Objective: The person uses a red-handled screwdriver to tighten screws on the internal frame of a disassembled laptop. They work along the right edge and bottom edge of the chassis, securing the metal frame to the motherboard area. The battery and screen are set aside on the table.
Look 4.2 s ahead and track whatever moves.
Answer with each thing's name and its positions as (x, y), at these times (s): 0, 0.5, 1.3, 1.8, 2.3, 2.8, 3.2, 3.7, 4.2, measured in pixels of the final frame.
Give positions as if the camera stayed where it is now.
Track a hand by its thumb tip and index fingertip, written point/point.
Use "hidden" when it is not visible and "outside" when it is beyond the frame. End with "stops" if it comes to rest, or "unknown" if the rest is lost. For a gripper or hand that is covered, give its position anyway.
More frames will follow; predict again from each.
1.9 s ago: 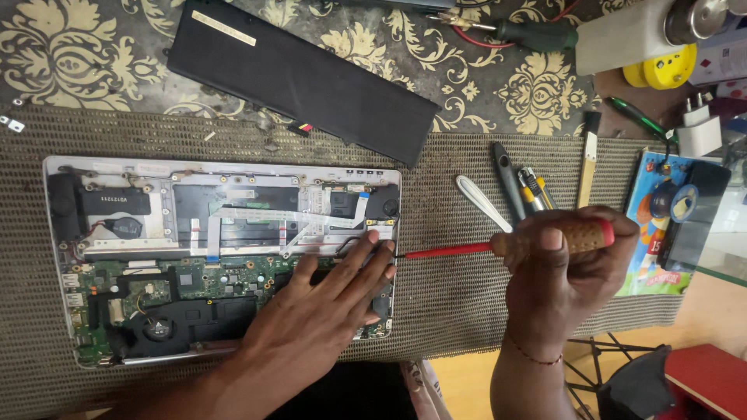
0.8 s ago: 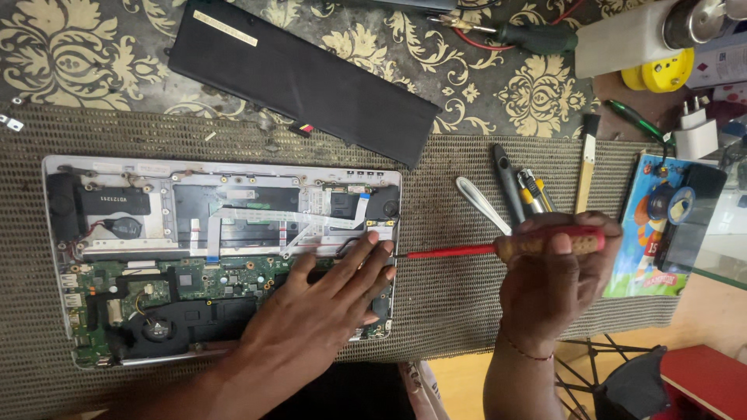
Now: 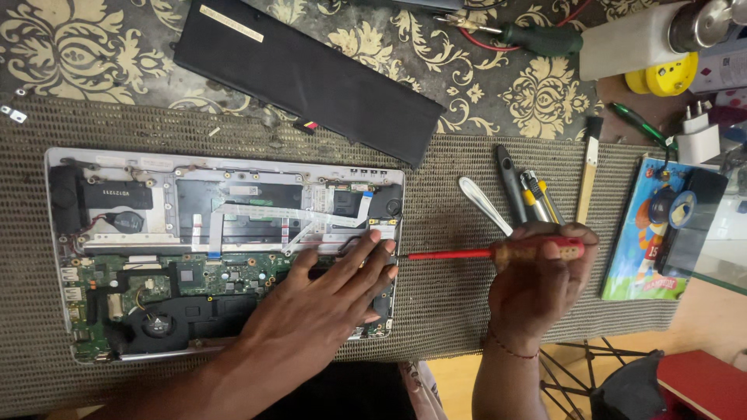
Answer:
red-handled screwdriver: (500, 252) (514, 249) (471, 237) (441, 229) (441, 229) (441, 229) hidden hidden hidden
right hand: (550, 249)/(566, 238) (546, 251)/(568, 257) (443, 235)/(434, 229) (441, 245)/(443, 234) (433, 254)/(439, 253) (415, 261)/(419, 252) (396, 261)/(397, 257) (397, 261)/(399, 255) (400, 256)/(395, 257)

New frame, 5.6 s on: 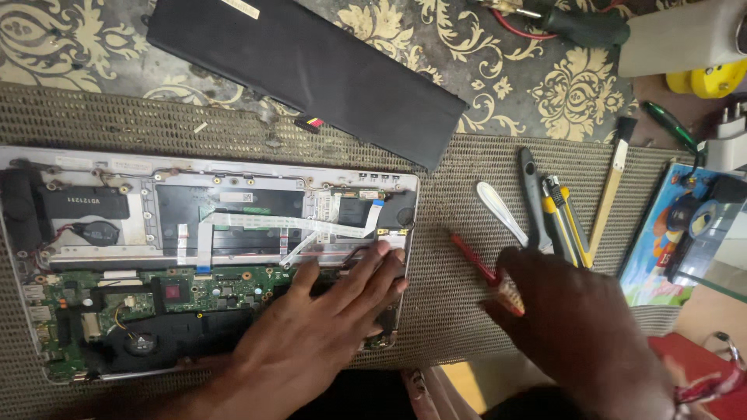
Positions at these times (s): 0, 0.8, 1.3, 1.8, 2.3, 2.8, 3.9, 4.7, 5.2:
red-handled screwdriver: (495, 280) (574, 311) (548, 351) (525, 349) (524, 343) (521, 342) (527, 336) (522, 339) (516, 345)
right hand: (484, 298)/(503, 287) (607, 345)/(609, 319) (664, 401)/(593, 350) (589, 384)/(620, 409) (593, 365)/(647, 398) (588, 382)/(641, 392) (596, 369)/(644, 385) (610, 392)/(600, 378) (618, 416)/(546, 346)

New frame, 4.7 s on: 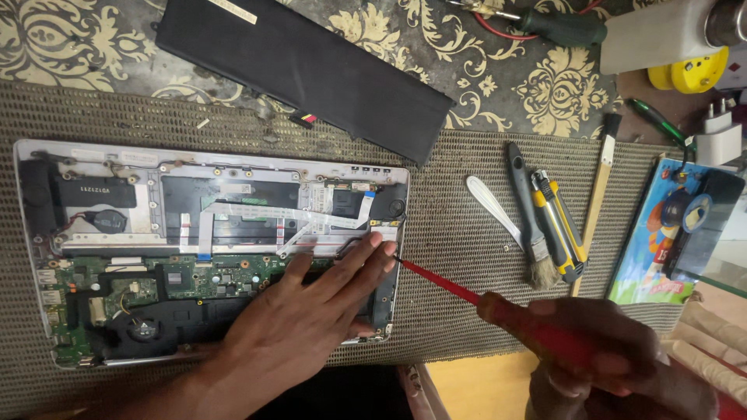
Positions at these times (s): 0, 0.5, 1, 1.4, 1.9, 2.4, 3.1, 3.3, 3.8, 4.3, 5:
red-handled screwdriver: (509, 316) (503, 321) (484, 326) (479, 315) (558, 282) (515, 265) (472, 247) (462, 243) (447, 257) (443, 266) (444, 264)
right hand: (592, 362)/(583, 349) (598, 381)/(531, 322) (528, 341)/(472, 314) (504, 353)/(485, 305) (585, 293)/(583, 298) (494, 276)/(488, 268) (431, 233)/(433, 241) (435, 235)/(429, 239) (403, 257)/(398, 255) stops

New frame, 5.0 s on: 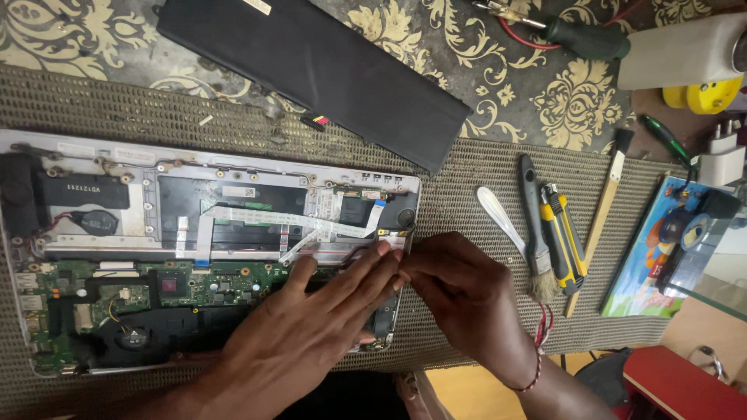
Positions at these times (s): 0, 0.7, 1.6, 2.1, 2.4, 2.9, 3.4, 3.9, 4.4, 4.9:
red-handled screwdriver: (452, 278) (452, 276) (473, 324) (471, 325) (456, 274) (453, 282) (452, 281) (457, 264) stops

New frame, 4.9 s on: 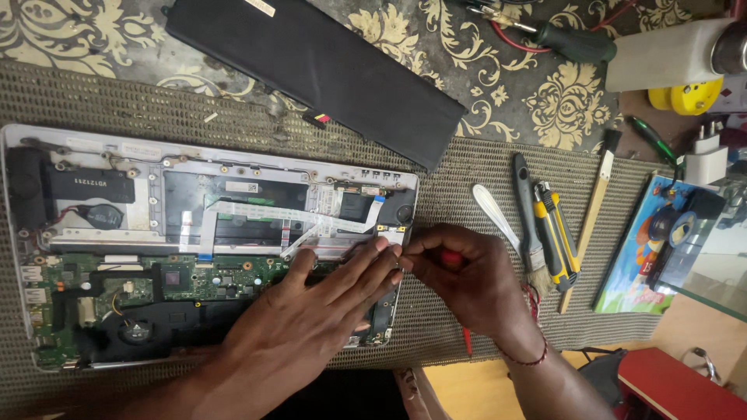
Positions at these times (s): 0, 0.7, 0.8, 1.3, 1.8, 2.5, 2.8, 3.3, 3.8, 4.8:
red-handled screwdriver: (452, 261) (452, 261) (452, 262) (524, 302) (555, 341) (516, 316) (516, 315) (515, 313) (503, 335) (494, 323)
right hand: (402, 262)/(406, 257) (401, 263)/(405, 259) (402, 262)/(404, 260) (549, 332)/(552, 287) (577, 376)/(535, 329) (551, 349)/(617, 360) (550, 345)/(603, 352) (550, 342)/(617, 344) (505, 363)/(521, 317) (506, 366)/(500, 324)

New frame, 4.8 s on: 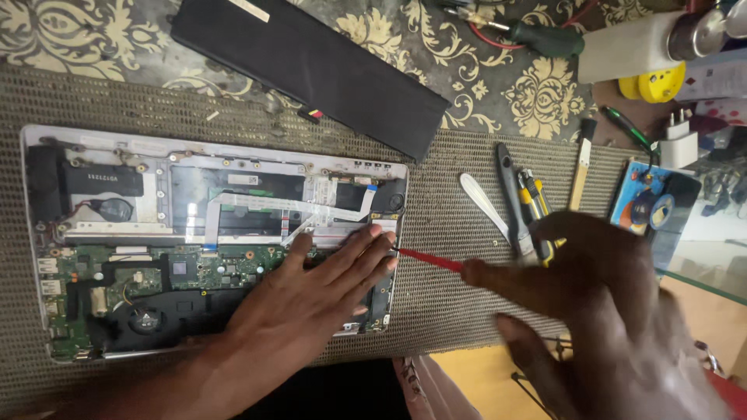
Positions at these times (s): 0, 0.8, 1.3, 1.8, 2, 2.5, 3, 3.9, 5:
red-handled screwdriver: (483, 275) (473, 302) (470, 313) (474, 310) (476, 304) (485, 305) (493, 319) (497, 333) (515, 320)
left hand: (354, 303)/(393, 253) (358, 303)/(393, 254) (358, 304)/(394, 255) (357, 302)/(394, 253) (356, 302)/(395, 256) (361, 312)/(396, 266) (361, 308)/(391, 270) (358, 305)/(393, 274) (366, 312)/(390, 251)
right hand: (497, 312)/(489, 275) (481, 338)/(468, 298) (476, 343)/(467, 303) (492, 341)/(472, 302) (487, 336)/(487, 306) (484, 338)/(477, 296) (496, 355)/(484, 311) (501, 356)/(494, 329) (522, 356)/(502, 303)

